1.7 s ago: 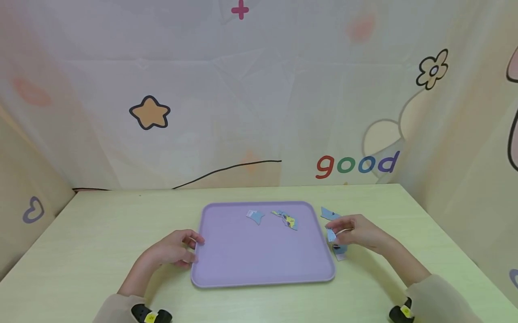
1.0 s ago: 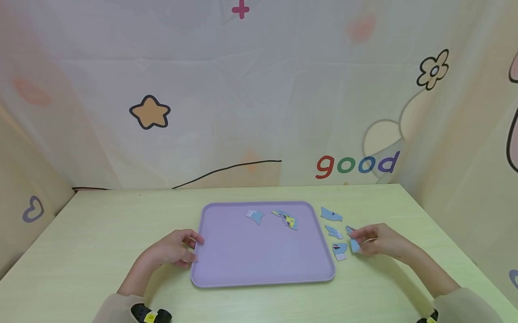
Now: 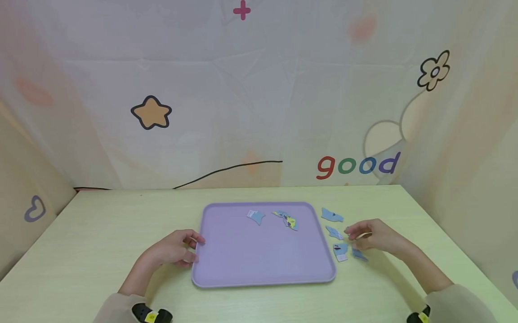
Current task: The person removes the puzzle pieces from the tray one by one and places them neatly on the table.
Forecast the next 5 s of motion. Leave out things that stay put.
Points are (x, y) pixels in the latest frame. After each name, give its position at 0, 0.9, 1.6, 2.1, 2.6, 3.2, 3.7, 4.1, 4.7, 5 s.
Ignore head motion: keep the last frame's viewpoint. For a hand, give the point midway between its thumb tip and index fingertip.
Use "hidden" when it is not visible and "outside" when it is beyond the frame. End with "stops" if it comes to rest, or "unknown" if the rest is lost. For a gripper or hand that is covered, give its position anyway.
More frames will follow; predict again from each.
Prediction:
blue and yellow puzzle piece: (288, 220) (288, 220) (287, 218) (285, 219) (284, 217) (287, 221) (300, 219) (314, 215) (345, 210) (352, 211)
right hand: (345, 234) (301, 219) (290, 215) (292, 215) (291, 216) (291, 217) (302, 216) (316, 211) (343, 206) (350, 208)

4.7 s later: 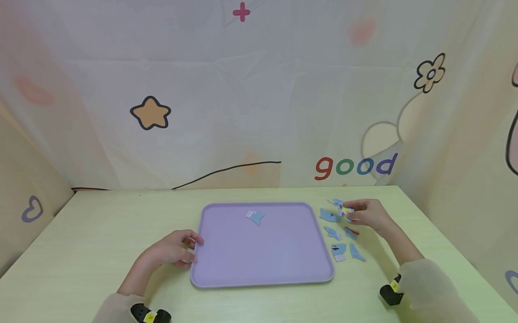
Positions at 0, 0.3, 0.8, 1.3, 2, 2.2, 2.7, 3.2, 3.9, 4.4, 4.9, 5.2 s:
blue and yellow puzzle piece: (343, 210) (350, 211) (352, 215) stops
right hand: (341, 206) (348, 208) (350, 211) (350, 212) (353, 212) (346, 211) (320, 210) (291, 212) (262, 212) (259, 212) stops

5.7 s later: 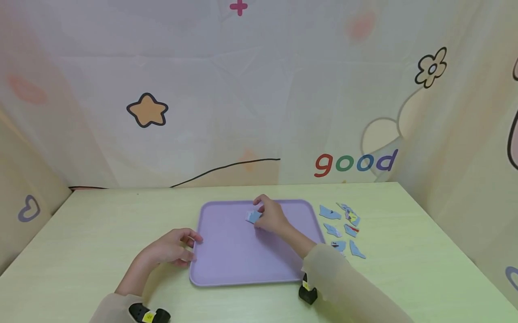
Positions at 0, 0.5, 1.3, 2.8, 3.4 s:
blue puzzle piece with white edge: (254, 217) (252, 222) (272, 225) (348, 233) (369, 237)
right hand: (258, 212) (259, 219) (279, 222) (348, 229) (368, 234)

